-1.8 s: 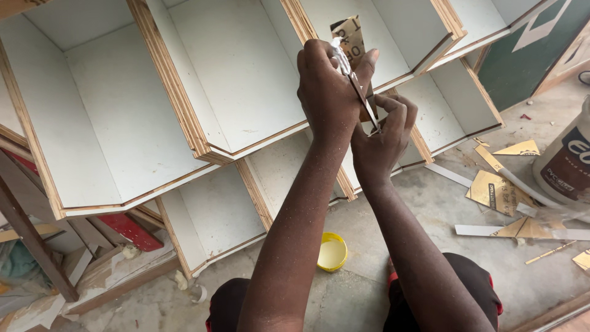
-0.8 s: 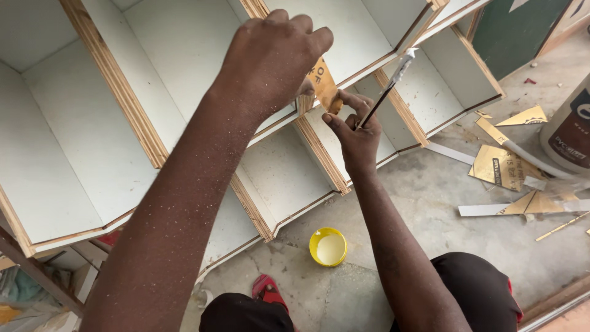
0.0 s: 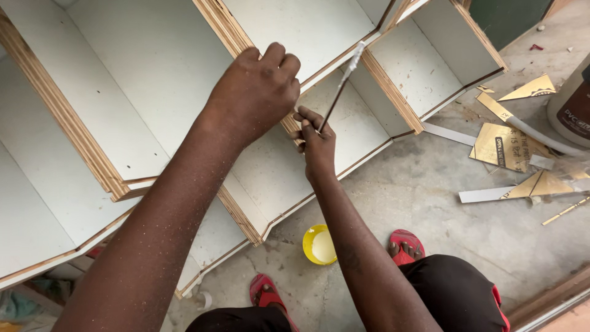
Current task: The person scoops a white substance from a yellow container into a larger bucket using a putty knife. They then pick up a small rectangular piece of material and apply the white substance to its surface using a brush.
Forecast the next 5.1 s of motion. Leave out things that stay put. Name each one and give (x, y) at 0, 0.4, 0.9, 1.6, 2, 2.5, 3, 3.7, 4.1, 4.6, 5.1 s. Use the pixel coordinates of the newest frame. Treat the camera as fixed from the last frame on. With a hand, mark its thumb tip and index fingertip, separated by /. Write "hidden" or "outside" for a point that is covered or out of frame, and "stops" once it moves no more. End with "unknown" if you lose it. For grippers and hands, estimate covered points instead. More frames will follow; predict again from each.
thin glue brush with white-coated tip: (340, 88) (337, 87) (340, 92) (331, 89) (331, 89) (331, 87) (320, 86) (319, 98) (307, 105) (307, 111) (341, 108)
left hand: (271, 86)/(269, 86) (280, 92)/(281, 85) (282, 101)/(278, 94) (279, 97)/(278, 90) (279, 95)/(278, 89) (281, 94)/(282, 88) (281, 94)/(281, 89) (277, 97)/(279, 91) (275, 97)/(278, 92) (276, 98)/(278, 95) (281, 111)/(277, 107)
right hand: (304, 122)/(300, 111) (294, 116)/(289, 109) (296, 119)/(293, 108) (291, 125)/(287, 108) (291, 126)/(289, 107) (291, 123)/(290, 106) (288, 125)/(290, 105) (281, 136)/(281, 113) (275, 136)/(282, 116) (274, 139)/(277, 120) (306, 128)/(302, 129)

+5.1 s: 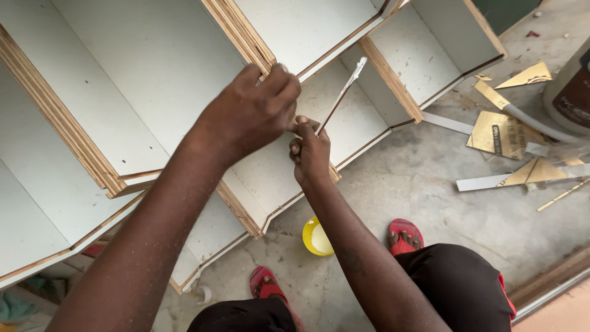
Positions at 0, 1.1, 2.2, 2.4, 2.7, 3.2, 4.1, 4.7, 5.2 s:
small rectangular laminate strip, white with gold printed back: hidden (271, 172) (265, 182) (274, 186) (274, 188) (278, 186) (278, 184) (274, 180) (273, 179)
thin glue brush with white-coated tip: (340, 98) (349, 119) (360, 214) (356, 214) (362, 208) (357, 206) (367, 202) (364, 207) (357, 213)
left hand: (278, 103)/(273, 99) (259, 209)/(242, 176) (260, 210)/(241, 186) (267, 213)/(249, 189) (267, 216)/(251, 191) (270, 214)/(254, 189) (270, 211)/(254, 187) (266, 202)/(254, 180) (268, 202)/(253, 179)
right hand: (304, 119)/(300, 120) (295, 172)/(288, 150) (380, 216)/(381, 216) (376, 211)/(375, 211) (384, 205)/(383, 208) (381, 205)/(379, 205) (388, 196)/(388, 197) (387, 198)/(380, 200) (341, 223)/(346, 224)

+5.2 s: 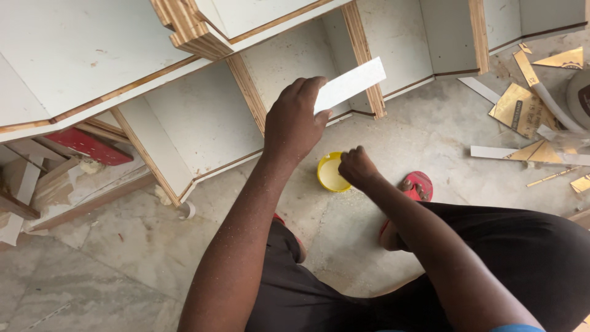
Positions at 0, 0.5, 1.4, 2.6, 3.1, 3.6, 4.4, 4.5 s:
small rectangular laminate strip, white with gold printed back: (347, 86) (350, 82) (340, 85) (352, 56) (356, 61) (361, 68) stops
thin glue brush with white-coated tip: (366, 162) (359, 167) (358, 177) (403, 79) (414, 71) (456, 66) (444, 55) (449, 53)
left hand: (328, 112)/(323, 80) (327, 109)/(322, 78) (321, 111)/(314, 82) (333, 97)/(318, 59) (337, 101)/(323, 62) (340, 105)/(328, 66) (344, 105)/(327, 65) (345, 105)/(328, 65)
right hand: (348, 169)/(352, 171) (380, 160)/(377, 163) (377, 186)/(372, 189) (425, 116)/(426, 88) (439, 107)/(442, 84) (474, 98)/(479, 83) (487, 93)/(488, 85) (496, 90)/(494, 84)

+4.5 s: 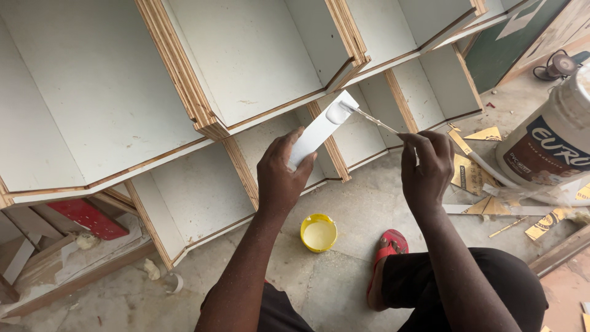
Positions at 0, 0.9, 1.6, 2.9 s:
small rectangular laminate strip, white with gold printed back: (321, 130) (363, 139) (345, 130) (329, 120)
thin glue brush with white-coated tip: (374, 120) (411, 114) (420, 76) (382, 88)
left hand: (313, 154)/(299, 129) (360, 175)/(344, 155) (322, 140)/(345, 138) (301, 134)/(324, 122)
right hand: (407, 141)/(405, 137) (375, 148)/(368, 140) (403, 120)/(382, 114) (413, 103)/(416, 92)

